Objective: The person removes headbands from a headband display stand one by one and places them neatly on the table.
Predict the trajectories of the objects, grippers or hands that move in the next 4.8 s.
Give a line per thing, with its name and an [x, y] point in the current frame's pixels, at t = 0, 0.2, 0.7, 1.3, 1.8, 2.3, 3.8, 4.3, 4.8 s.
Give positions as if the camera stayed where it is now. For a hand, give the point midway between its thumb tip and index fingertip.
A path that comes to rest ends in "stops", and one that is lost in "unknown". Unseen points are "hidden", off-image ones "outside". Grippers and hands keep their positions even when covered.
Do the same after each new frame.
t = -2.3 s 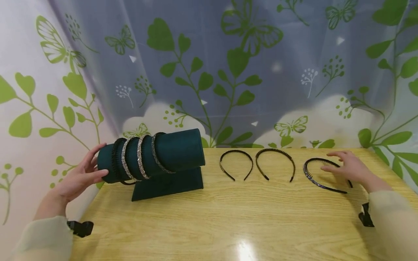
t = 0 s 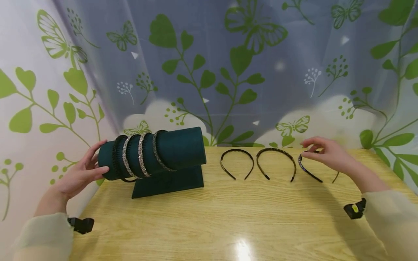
black toothed headband with dark rhinestones: [158, 151] [158, 151] [158, 151] [158, 151] [158, 151] [157, 151] [187, 147] [200, 145] [213, 146]
right hand: [296, 148] [272, 140] [224, 132] [185, 135] [164, 141] [158, 146] [184, 143] [196, 141] [211, 142]

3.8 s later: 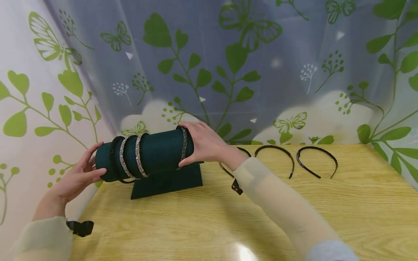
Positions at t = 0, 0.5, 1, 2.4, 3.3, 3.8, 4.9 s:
black toothed headband with dark rhinestones: [184, 146] [197, 144] [211, 145] [343, 168] [379, 182] [372, 186] [370, 190]
right hand: [181, 143] [193, 141] [209, 141] [343, 160] [361, 163] [350, 168] unknown

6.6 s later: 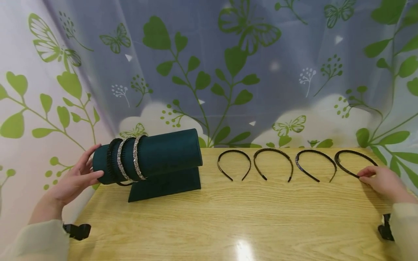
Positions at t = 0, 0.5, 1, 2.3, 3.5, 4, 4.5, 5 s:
silver rhinestone toothed headband: [136, 158] [136, 158] [136, 158] [136, 158] [139, 156] [155, 153] [176, 149] [193, 146]
right hand: [354, 175] [348, 168] [291, 139] [151, 143] [140, 151] [153, 149] [173, 145] [187, 143]

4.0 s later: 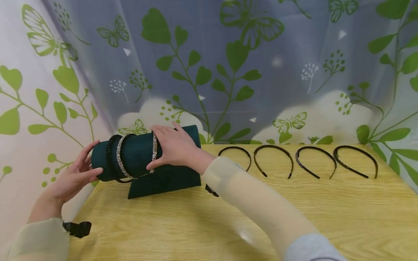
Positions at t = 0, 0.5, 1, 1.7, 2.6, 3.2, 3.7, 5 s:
silver rhinestone toothed headband: [155, 150] [176, 146] [193, 143] [207, 144] [237, 165] [249, 186] [244, 196] [246, 203]
right hand: [153, 146] [173, 143] [188, 140] [204, 140] [240, 160] [239, 180] [227, 194] [253, 184]

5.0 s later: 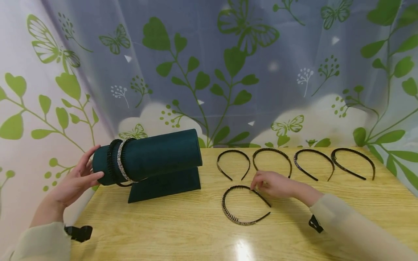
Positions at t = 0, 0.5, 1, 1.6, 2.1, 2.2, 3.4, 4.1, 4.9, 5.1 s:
silver rhinestone toothed headband: [245, 205] [243, 206] [240, 209] [236, 207] stops
silver rhinestone toothed headband: [120, 160] [120, 160] [120, 160] [120, 160] [120, 160] [120, 160] [120, 160] [120, 160] [122, 159] [130, 157]
right hand: [252, 187] [255, 197] [257, 211] [251, 214] [249, 208] [247, 202] [147, 141] [124, 153] [127, 156] [132, 154]

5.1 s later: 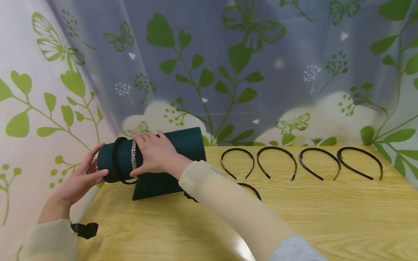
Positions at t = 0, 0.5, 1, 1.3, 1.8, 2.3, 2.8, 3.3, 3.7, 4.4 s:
silver rhinestone toothed headband: [134, 155] [160, 151] [183, 148] [194, 146] [191, 147] [198, 144] [211, 145] [237, 153] [264, 162] [301, 181]
right hand: [136, 153] [158, 150] [179, 146] [189, 144] [187, 144] [192, 141] [207, 142] [239, 148] [268, 159] [298, 173]

